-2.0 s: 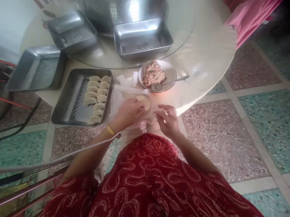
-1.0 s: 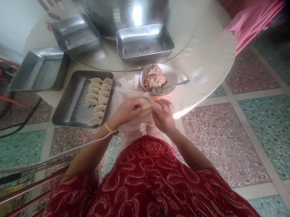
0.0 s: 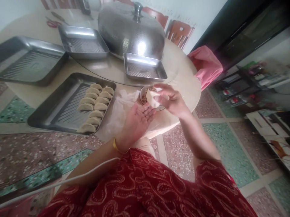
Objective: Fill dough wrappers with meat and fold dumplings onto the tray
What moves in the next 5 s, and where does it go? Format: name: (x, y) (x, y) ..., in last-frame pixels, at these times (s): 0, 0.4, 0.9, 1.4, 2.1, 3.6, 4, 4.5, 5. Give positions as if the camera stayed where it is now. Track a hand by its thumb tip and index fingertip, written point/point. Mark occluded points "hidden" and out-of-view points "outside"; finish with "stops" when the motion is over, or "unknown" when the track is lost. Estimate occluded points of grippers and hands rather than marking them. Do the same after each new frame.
round dough wrapper: (153, 98) (142, 116) (145, 123) (145, 127) (147, 132) (147, 127) stops
long metal spoon: (166, 105) (166, 105) (166, 105) (166, 105) (166, 105) (164, 102) (162, 105) (154, 108) (156, 108)
left hand: (137, 103)/(150, 104) (128, 100)/(150, 100) (136, 108)/(154, 109) (136, 114)/(148, 112) (140, 116)/(154, 118) (139, 115)/(151, 116) stops
right hand: (153, 97)/(151, 97) (158, 124)/(154, 123) (151, 121)/(153, 121) (150, 125)/(151, 125) (147, 125)/(144, 119) (171, 99)/(169, 99) (167, 108)/(165, 106) (158, 107)/(153, 107) (167, 112)/(158, 114)

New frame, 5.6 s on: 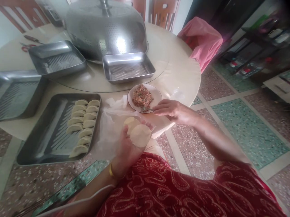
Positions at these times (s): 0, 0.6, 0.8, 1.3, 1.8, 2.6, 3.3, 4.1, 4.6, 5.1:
long metal spoon: (149, 110) (157, 105) (156, 106) (157, 105) (157, 107) (154, 105) (157, 103) (163, 95) (158, 104) (152, 111)
right hand: (161, 113)/(150, 118) (162, 106)/(158, 107) (164, 107)/(159, 107) (167, 108)/(161, 109) (166, 106)/(163, 109) (160, 101)/(157, 107) (168, 102)/(164, 107) (171, 90)/(168, 93) (165, 97)/(162, 103) (157, 116)/(155, 117)

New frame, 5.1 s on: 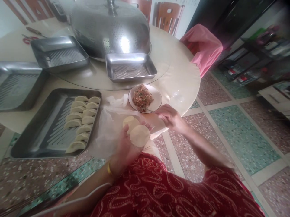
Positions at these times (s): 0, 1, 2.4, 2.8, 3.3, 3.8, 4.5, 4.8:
round dough wrapper: (140, 136) (140, 126) (140, 126) (140, 130) stops
long metal spoon: (152, 112) (160, 100) (157, 127) (154, 105) (149, 108) (154, 109) (160, 108) (158, 105)
left hand: (129, 124)/(144, 121) (129, 115)/(144, 112) (129, 116)/(144, 113) (130, 119)/(142, 117) (131, 119)/(144, 117) stops
right hand: (157, 116)/(154, 117) (172, 93)/(170, 96) (180, 135)/(173, 134) (163, 104)/(159, 106) (158, 112)/(154, 116) (166, 113)/(159, 118) (170, 110)/(165, 111) (168, 107)/(164, 109)

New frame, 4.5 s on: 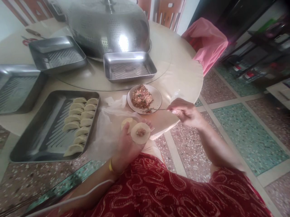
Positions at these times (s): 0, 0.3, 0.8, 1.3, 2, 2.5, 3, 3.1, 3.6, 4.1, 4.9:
round dough wrapper: (140, 133) (141, 132) (146, 126) (145, 126) (144, 128) (143, 129) (145, 130) (145, 130) (144, 126) stops
long metal spoon: (159, 110) (158, 107) (158, 107) (158, 117) (163, 127) (168, 127) (165, 127) (163, 128) (174, 120) (159, 136) (145, 135)
left hand: (130, 122)/(144, 120) (130, 122)/(145, 120) (137, 117)/(149, 117) (134, 116)/(149, 115) (133, 116)/(149, 114) (131, 117)/(149, 114) (135, 118)/(150, 116) (135, 118)/(150, 116) (131, 116)/(146, 113) (130, 115)/(146, 112) (129, 116)/(146, 112)
right hand: (170, 112)/(165, 113) (168, 109)/(163, 110) (171, 99)/(168, 104) (175, 111)/(169, 114) (184, 132)/(179, 131) (193, 132)/(186, 131) (187, 134)/(180, 133) (183, 134)/(176, 134) (198, 123)/(192, 121) (166, 142)/(161, 139) (147, 143)/(147, 136)

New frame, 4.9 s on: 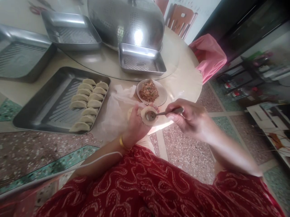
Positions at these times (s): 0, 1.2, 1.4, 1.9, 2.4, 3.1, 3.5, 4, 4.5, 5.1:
long metal spoon: (164, 113) (175, 116) (176, 118) (173, 120) (176, 116) (179, 117) (181, 118) (178, 117) (180, 99) (167, 101)
right hand: (166, 119)/(164, 115) (190, 123)/(184, 124) (191, 127)/(183, 126) (187, 131)/(179, 132) (190, 131)/(182, 129) unknown

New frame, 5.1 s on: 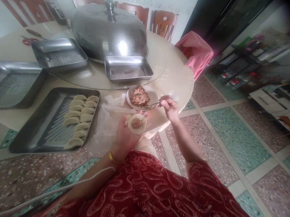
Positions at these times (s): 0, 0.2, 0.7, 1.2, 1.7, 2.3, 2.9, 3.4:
round dough wrapper: (137, 124) (138, 125) (150, 126) (151, 124) (154, 127) (153, 131) (146, 122) (147, 120)
left hand: (126, 115)/(140, 110) (127, 115)/(141, 110) (139, 112)/(154, 113) (141, 111)/(156, 111) (144, 112)/(162, 114) (142, 113)/(159, 114) (132, 110)/(151, 107) (130, 108)/(149, 105)
right hand: (162, 101)/(161, 106) (162, 106)/(160, 108) (182, 96)/(174, 93) (186, 95)/(178, 91) (181, 117)/(166, 106) (163, 128)/(147, 114) (147, 152)/(140, 129) (147, 151)/(143, 134)

